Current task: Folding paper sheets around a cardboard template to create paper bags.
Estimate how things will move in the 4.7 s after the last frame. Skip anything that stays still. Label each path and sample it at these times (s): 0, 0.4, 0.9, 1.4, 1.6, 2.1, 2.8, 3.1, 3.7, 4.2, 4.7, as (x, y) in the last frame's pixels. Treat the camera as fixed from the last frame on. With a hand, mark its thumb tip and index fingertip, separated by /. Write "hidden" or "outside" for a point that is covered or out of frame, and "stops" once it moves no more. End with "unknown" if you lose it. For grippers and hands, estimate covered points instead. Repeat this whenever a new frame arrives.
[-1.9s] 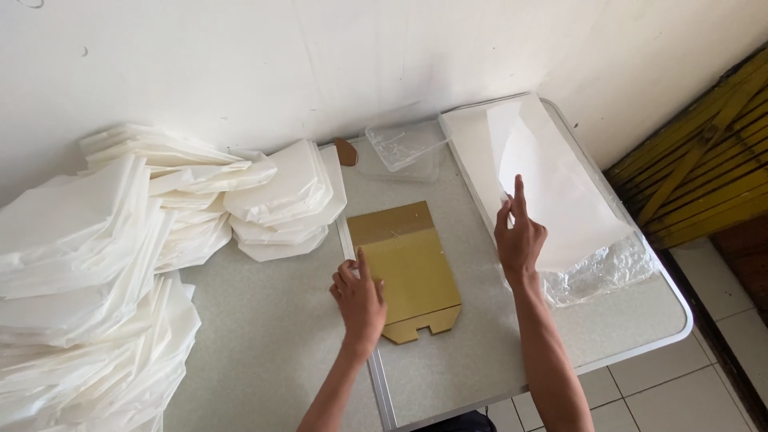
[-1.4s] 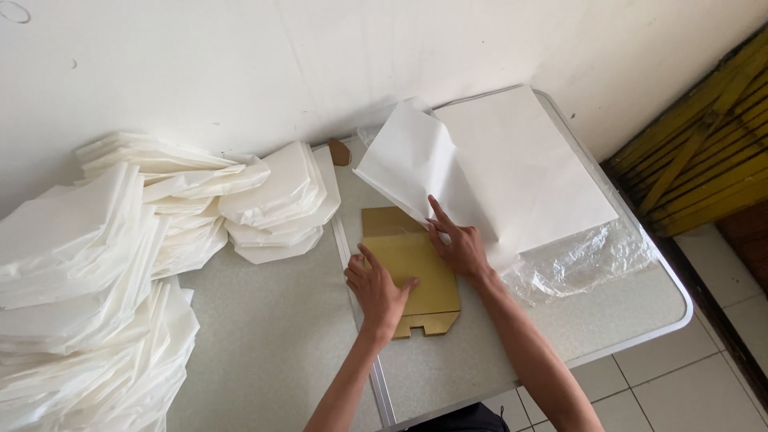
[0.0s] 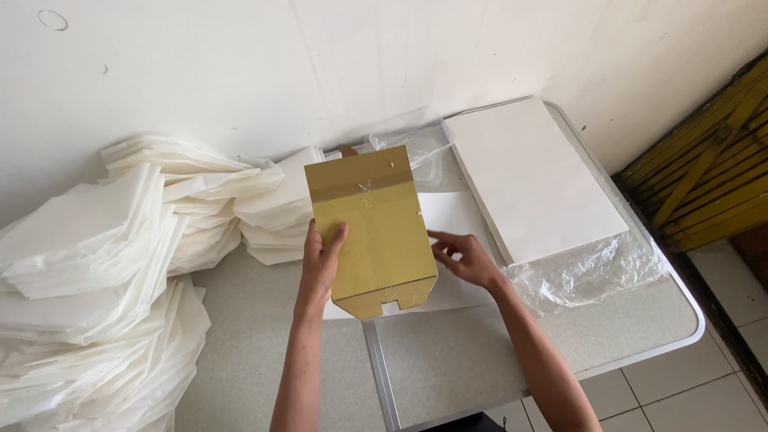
gold cardboard template: (372, 234) (375, 240) (399, 250) (401, 257) (407, 261) (407, 255) (404, 253) stops
white paper sheet: (414, 254) (392, 296) (397, 287) stops
left hand: (354, 216)/(344, 218) (352, 222)/(345, 222) (380, 250)/(351, 243) (382, 261)/(352, 242) (389, 264)/(357, 245) (386, 259)/(359, 242) (381, 261)/(357, 246) (377, 258)/(358, 246) (381, 262)/(355, 241) (405, 282)/(403, 253) (403, 281)/(402, 253)
right hand: (434, 253)/(423, 230) (427, 246)/(416, 229) (433, 237)/(442, 200) (435, 240)/(442, 203) (439, 235)/(447, 204) (441, 228)/(450, 200) (436, 231)/(444, 204) (435, 233)/(446, 201) (435, 234)/(443, 204) (417, 202)/(422, 174) (383, 168)/(381, 149)

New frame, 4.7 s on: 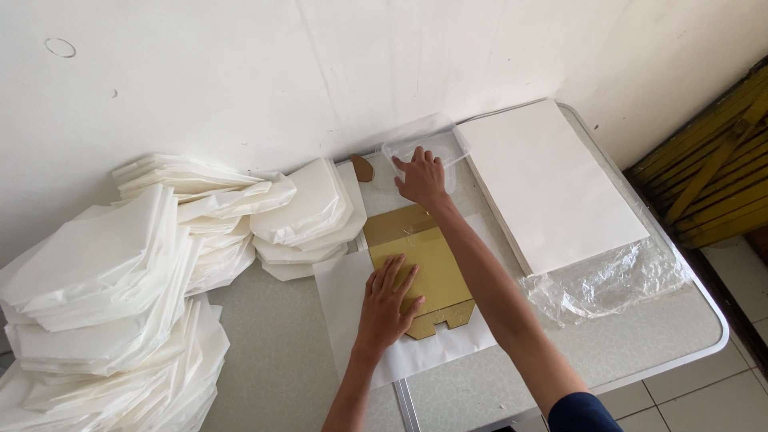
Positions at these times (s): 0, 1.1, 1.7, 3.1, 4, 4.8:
right hand: (396, 179)/(394, 160) (398, 174)/(398, 171) (401, 177)/(405, 173) (415, 188)/(417, 181) stops

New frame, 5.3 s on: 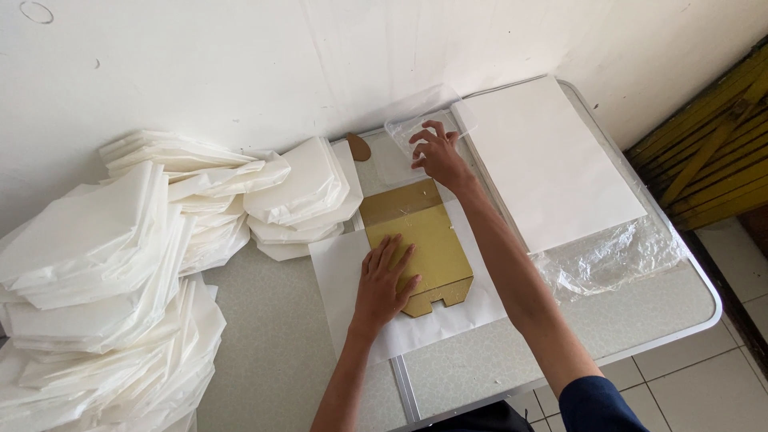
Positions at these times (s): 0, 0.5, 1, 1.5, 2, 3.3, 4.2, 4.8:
right hand: (412, 163)/(413, 157) (413, 167)/(417, 159) (418, 159)/(420, 153) (413, 162)/(420, 154) (420, 167)/(431, 127) (486, 221)/(519, 175) (431, 240)/(438, 189) (433, 238)/(438, 187)

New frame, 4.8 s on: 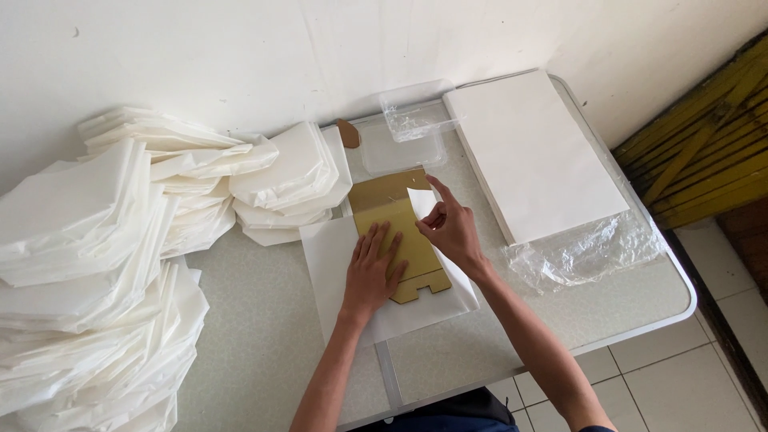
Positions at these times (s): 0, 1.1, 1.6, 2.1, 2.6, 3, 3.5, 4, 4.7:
left hand: (406, 261)/(403, 235) (405, 262)/(403, 235) (407, 261)/(403, 233) (401, 230)/(398, 216) (413, 214)/(415, 204) (414, 218)/(424, 203) (426, 221)/(431, 194) (424, 222)/(430, 194) (418, 219)/(421, 184)
right hand: (422, 227)/(428, 176) (460, 214)/(482, 163) (408, 234)/(414, 195) (416, 227)/(419, 194) (417, 232)/(428, 190) (423, 229)/(438, 190) (427, 215)/(446, 152) (453, 307)/(456, 209) (452, 259)/(452, 211)

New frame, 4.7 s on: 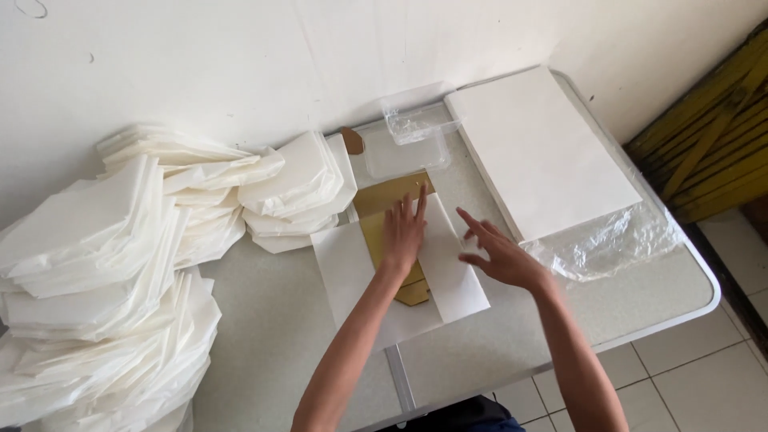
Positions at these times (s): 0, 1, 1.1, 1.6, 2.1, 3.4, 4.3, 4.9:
left hand: (425, 222)/(426, 186) (431, 260)/(395, 225) (431, 260)/(394, 224) (433, 261)/(394, 224) (425, 255)/(394, 219) stops
right hand: (459, 260)/(458, 211) (428, 227)/(401, 211) (426, 225)/(401, 209) (435, 220)/(417, 197) (434, 215)/(415, 194) (424, 149)/(417, 144) (434, 245)/(430, 229) (447, 286)/(431, 307)

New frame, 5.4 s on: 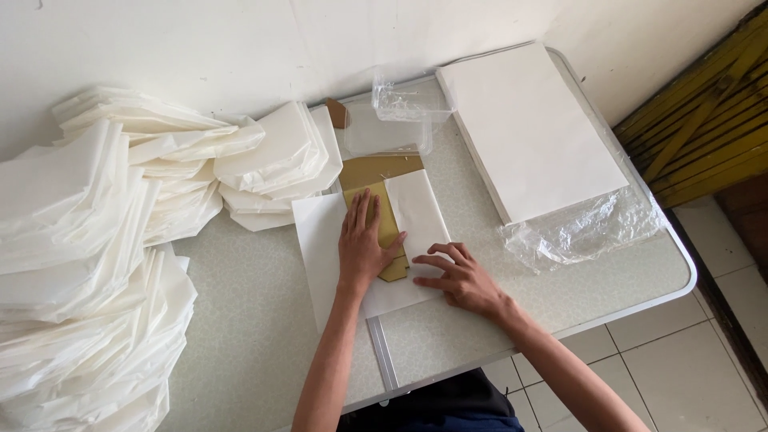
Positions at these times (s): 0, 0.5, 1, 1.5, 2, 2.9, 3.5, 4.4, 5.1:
white paper sheet: (383, 247) (383, 247) (383, 247) (383, 247) (383, 247) (383, 247) (383, 247) (400, 241) (400, 242)
left hand: (408, 234)/(380, 199) (407, 235)/(379, 199) (402, 232)/(378, 199) (385, 227)/(383, 195) (383, 227)/(391, 202) (382, 226)/(386, 204) (312, 249)/(286, 249) (389, 210)/(384, 211) (375, 194)/(369, 180)
right hand: (444, 271)/(413, 284) (457, 259)/(420, 274) (453, 281)/(421, 293) (415, 223)/(392, 222) (419, 222)/(394, 224) (420, 212)/(414, 194) (415, 218)/(409, 191) (411, 220)/(406, 192) (407, 228)/(405, 194)

